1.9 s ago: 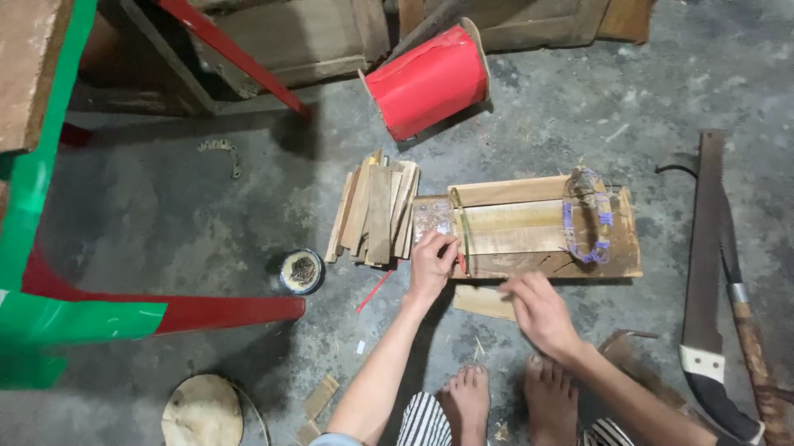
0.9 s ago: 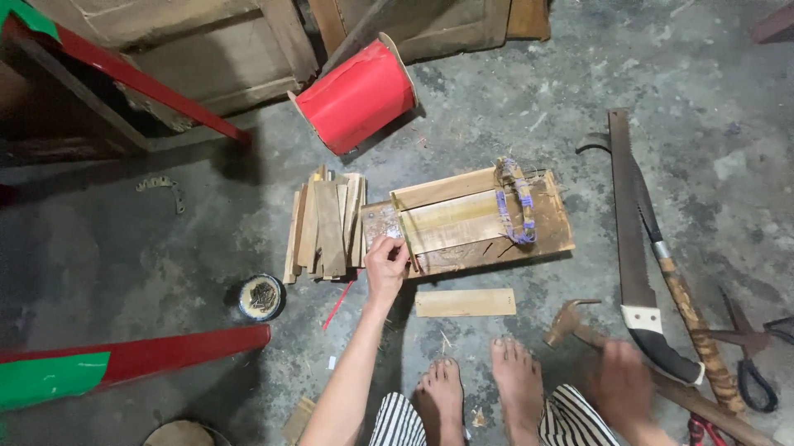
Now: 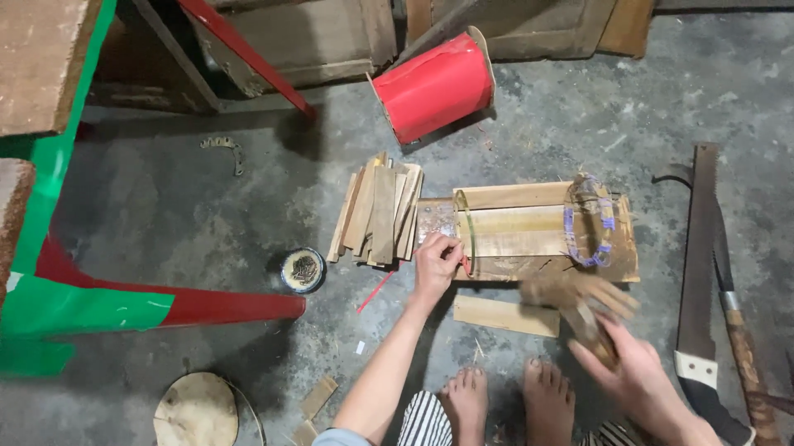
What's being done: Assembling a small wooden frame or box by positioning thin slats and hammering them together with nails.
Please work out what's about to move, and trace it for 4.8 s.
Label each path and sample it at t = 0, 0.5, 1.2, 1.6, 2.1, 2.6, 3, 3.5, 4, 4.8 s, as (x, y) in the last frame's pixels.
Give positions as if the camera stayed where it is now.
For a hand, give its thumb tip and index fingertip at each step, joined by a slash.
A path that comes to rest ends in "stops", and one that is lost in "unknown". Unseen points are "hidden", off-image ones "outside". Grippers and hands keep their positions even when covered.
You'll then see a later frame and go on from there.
claw hammer with wooden handle: (591, 328) (508, 260) (496, 254) (497, 255) (499, 255) (493, 256) (507, 255) (503, 256) (506, 254) (497, 256)
left hand: (460, 245)/(460, 249) (460, 246)/(459, 249) (459, 246)/(457, 249) (460, 245)/(458, 249) (459, 245)/(457, 249) (458, 246)/(456, 250) (459, 245)/(458, 248) (457, 250)/(462, 248) (462, 267)/(464, 256) (463, 266)/(464, 254)
right hand: (576, 351)/(585, 319) (498, 281)/(501, 258) (495, 278)/(500, 262) (496, 274)/(507, 270) (494, 277)/(511, 277) (493, 277)/(504, 270) (503, 278)/(513, 271) (508, 280)/(508, 250) (511, 279)/(511, 250) (497, 277)/(504, 251)

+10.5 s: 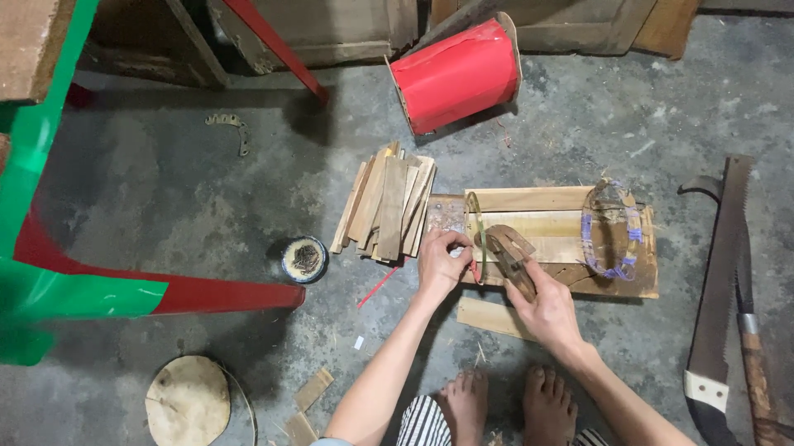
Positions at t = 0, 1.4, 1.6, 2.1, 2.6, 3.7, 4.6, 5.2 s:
left hand: (471, 251)/(467, 247) (470, 252)/(470, 249) (469, 253)/(468, 251) (469, 252)/(468, 249) (469, 254)/(465, 246) (476, 271)/(475, 263) stops
right hand: (508, 288)/(516, 273) (503, 289)/(510, 272) (505, 290)/(510, 263) (506, 287)/(515, 276) (513, 293)/(521, 267) (513, 295)/(523, 267) (499, 278)/(506, 250) (498, 281)/(505, 259)

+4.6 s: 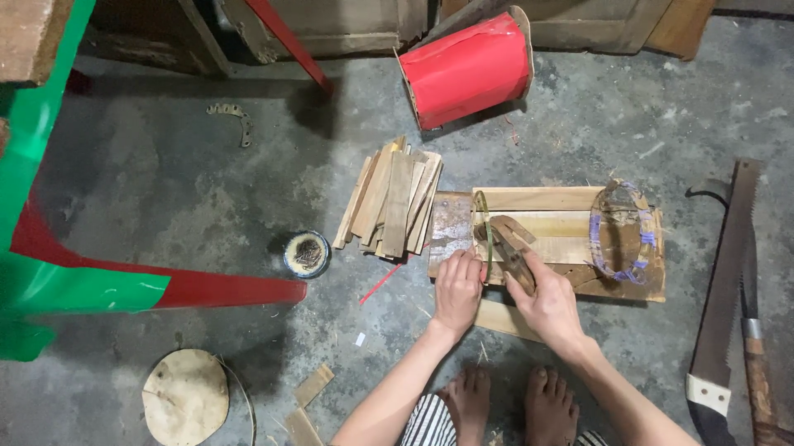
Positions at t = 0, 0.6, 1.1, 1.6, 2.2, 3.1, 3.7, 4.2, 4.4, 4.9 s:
claw hammer with wooden handle: (515, 260) (511, 264) (510, 266) (524, 261) (520, 261) (523, 264) (521, 264) (551, 296) (568, 320) (659, 399)
right hand: (506, 280)/(513, 252) (504, 283)/(511, 260) (506, 287)/(511, 262) (509, 282)/(521, 258) (509, 286)/(519, 256) (513, 287)/(522, 259) (512, 286)/(522, 261) (547, 316)/(551, 289) (557, 336)/(561, 302) (652, 417)/(646, 383)

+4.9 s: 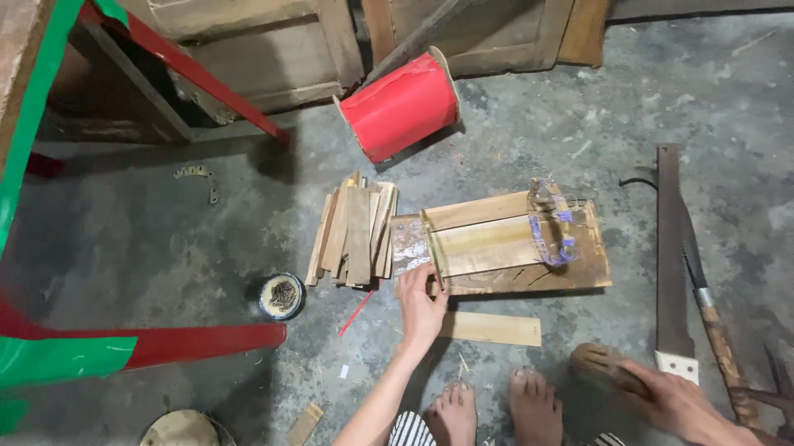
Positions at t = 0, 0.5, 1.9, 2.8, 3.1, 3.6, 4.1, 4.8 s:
claw hammer with wooden handle: (630, 379) (636, 367) (618, 347) stops
left hand: (441, 288)/(439, 271) (424, 250)/(411, 227) (419, 239)/(413, 224) (423, 238)/(423, 225) (424, 245)/(425, 226) (429, 247)/(416, 230) stops
right hand: (624, 397)/(615, 365) (672, 383)/(676, 375) (557, 259)/(547, 252) (568, 259)/(559, 255) (573, 256)/(560, 251) (562, 252)/(555, 246) (557, 242)/(549, 236) (542, 266)/(541, 255)

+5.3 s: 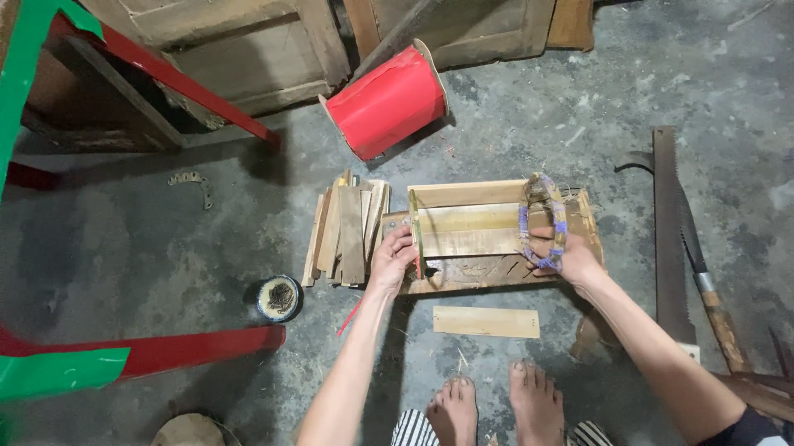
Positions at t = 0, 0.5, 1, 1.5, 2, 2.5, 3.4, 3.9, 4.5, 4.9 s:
wooden slat frame with two hoops: (483, 223) (483, 217) (485, 219) (482, 224) (480, 220) (481, 222) (482, 218) (484, 219) (484, 215) (476, 206)
thin pale wooden slat: (486, 321) (486, 321) (486, 321) (486, 321) (486, 321) (490, 321) (484, 273) (484, 259) stops
left hand: (419, 248)/(409, 226) (423, 238)/(411, 215) (428, 240)/(417, 215) (421, 236)/(417, 215) (371, 275)/(371, 267) (450, 336)/(449, 309) (428, 282)/(417, 272) (418, 280)/(418, 265) (429, 231)/(422, 222) (421, 217)/(420, 221)
right hand: (530, 244)/(534, 232) (532, 232)/(533, 222) (537, 234)/(540, 223) (536, 237)/(540, 221) (530, 235)/(536, 220) (532, 237)/(537, 220) (530, 233)/(534, 219) (533, 234)/(537, 220) (533, 229)/(538, 216) (527, 222)/(528, 206)

